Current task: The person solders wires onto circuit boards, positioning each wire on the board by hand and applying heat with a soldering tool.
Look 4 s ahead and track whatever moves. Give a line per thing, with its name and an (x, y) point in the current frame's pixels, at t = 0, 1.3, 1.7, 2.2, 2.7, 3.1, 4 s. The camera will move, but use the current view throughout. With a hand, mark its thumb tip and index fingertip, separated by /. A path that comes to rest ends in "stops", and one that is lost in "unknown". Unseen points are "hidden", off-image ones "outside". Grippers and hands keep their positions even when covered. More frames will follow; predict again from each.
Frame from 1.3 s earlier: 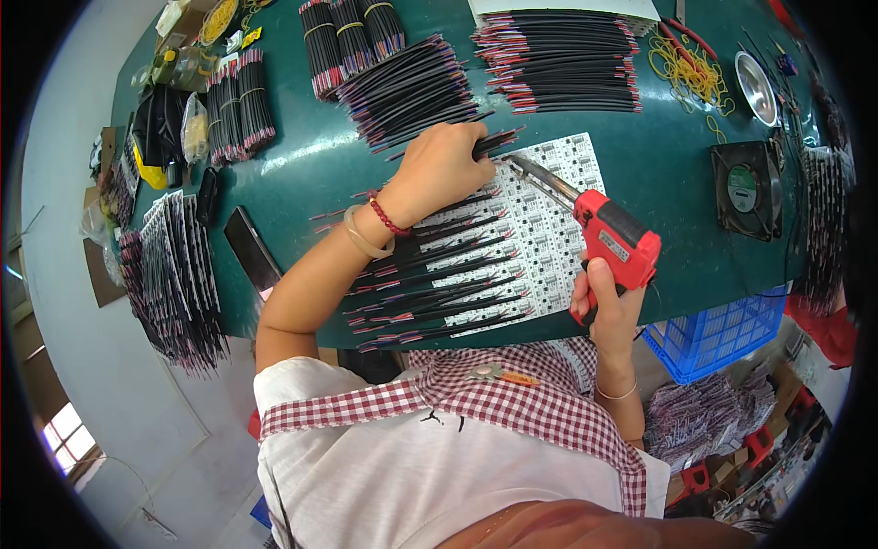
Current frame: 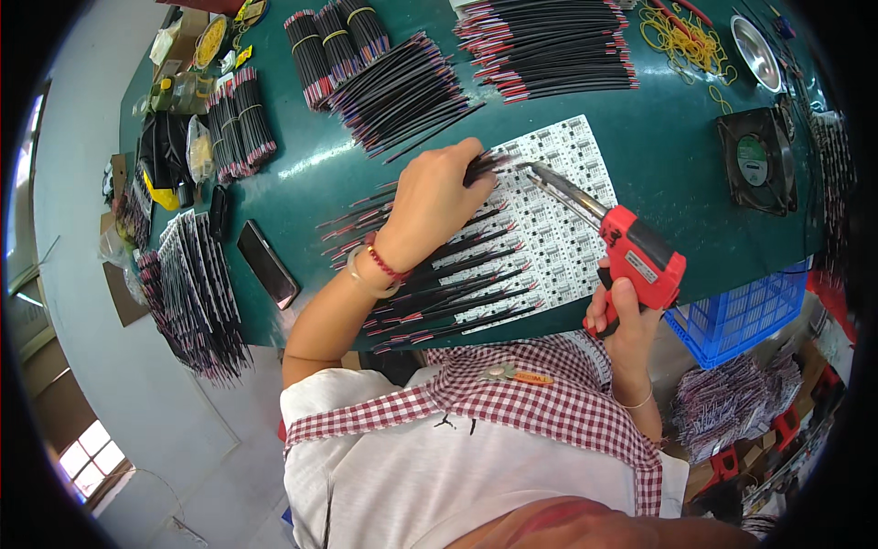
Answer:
red soldering gun: (635, 254) (619, 252) (627, 252) (618, 252) (616, 249) (622, 251) (624, 250)
right hand: (622, 276)/(606, 259) (599, 275)/(591, 267) (607, 275)/(597, 273) (600, 276)/(589, 263) (600, 272)/(591, 267) (601, 273)/(592, 284) (606, 274)/(597, 298)

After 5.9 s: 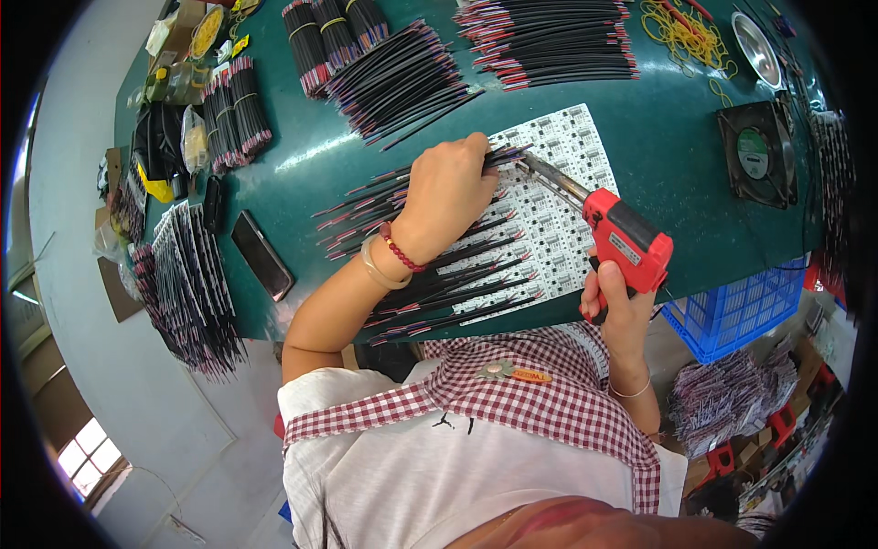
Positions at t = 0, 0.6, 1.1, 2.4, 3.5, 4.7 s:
red soldering gun: (623, 237) (616, 245) (622, 249) (624, 242) (648, 269) (607, 280)
small bunch of black wires: (497, 158) (500, 160) (502, 159) (501, 150) (449, 228) (481, 192)
left hand: (492, 166)/(477, 161) (491, 170)/(479, 162) (491, 168)/(478, 162) (492, 159)/(479, 153) (459, 234)/(446, 228) (478, 203)/(470, 195)
right hand: (603, 262)/(593, 252) (597, 269)/(590, 273) (601, 272)/(591, 267) (604, 265)/(595, 264) (637, 294)/(615, 263) (584, 304)/(578, 303)

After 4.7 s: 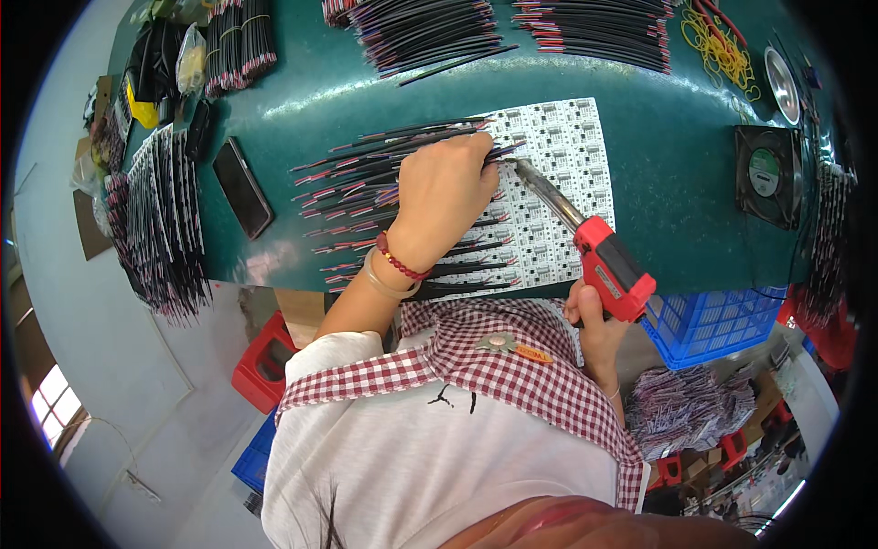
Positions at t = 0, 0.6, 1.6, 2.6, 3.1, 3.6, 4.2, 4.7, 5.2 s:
red soldering gun: (609, 266) (608, 272) (602, 278) (621, 292) (603, 287) (617, 294) (598, 295) (619, 308) (629, 318)
small bunch of black wires: (495, 154) (502, 157) (508, 160) (495, 184) (499, 175) (504, 173) (508, 177) (508, 176) (494, 212)
left hand: (490, 165)/(482, 155) (488, 167)/(483, 159) (489, 169)/(486, 159) (493, 190)/(483, 180) (494, 185)/(481, 179) (494, 182)/(482, 175) (496, 186)/(491, 175) (495, 184)/(488, 172) (493, 210)/(497, 198)
right hand: (583, 287)/(576, 286) (577, 293)/(576, 274) (574, 296)/(575, 295) (596, 311)/(592, 283) (575, 304)/(572, 292) (587, 311)/(586, 283) (572, 313)/(572, 297) (587, 323)/(586, 306) (600, 333)/(602, 301)

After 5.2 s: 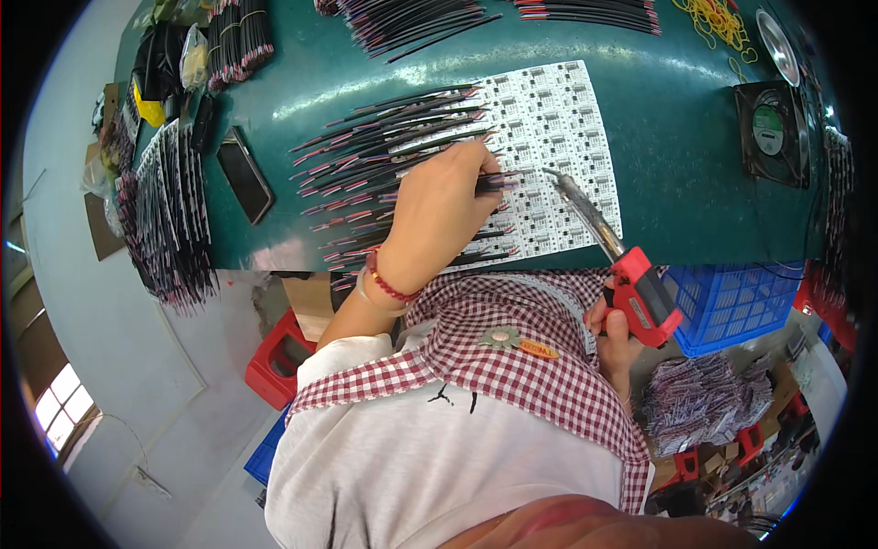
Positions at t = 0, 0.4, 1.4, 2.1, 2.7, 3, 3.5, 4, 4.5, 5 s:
red soldering gun: (641, 294) (619, 285) (621, 288) (607, 292) (623, 295) (628, 300) (616, 294) (610, 298) stops
small bunch of black wires: (490, 183) (487, 172) (495, 171) (506, 175) (505, 175) (480, 154) (495, 193) (501, 194) stops
left hand: (488, 182)/(491, 168) (489, 178)/(485, 167) (491, 177)/(484, 169) (498, 180)/(490, 174) (495, 183)/(490, 173) (472, 155)/(470, 148) (498, 194)/(489, 189) stops
right hand: (611, 311)/(612, 278) (591, 302)/(588, 291) (593, 306)/(585, 309) (577, 309)/(574, 305) (590, 308)/(582, 311) (598, 312)/(588, 311) (588, 315)/(588, 285) (578, 314)/(577, 306) (588, 316)/(582, 317) (584, 318)/(579, 317)

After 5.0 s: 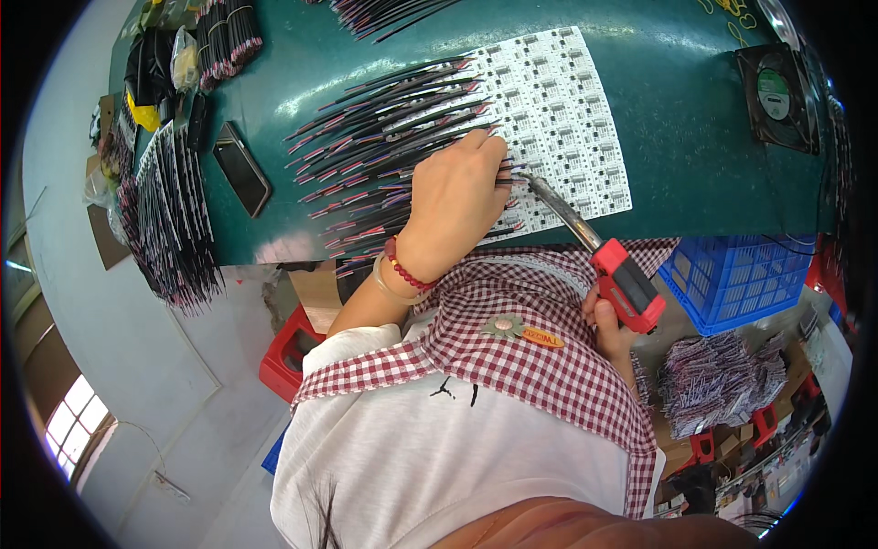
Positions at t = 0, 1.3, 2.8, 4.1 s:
small bunch of black wires: (505, 173) (497, 180) (509, 183) (517, 186)
left hand: (501, 176)/(492, 165) (506, 190)/(494, 180) (505, 190)/(497, 178) (509, 193)/(503, 185)
right hand: (595, 301)/(590, 301) (614, 306)/(609, 277) (605, 305)/(601, 281) (603, 314)/(596, 311)

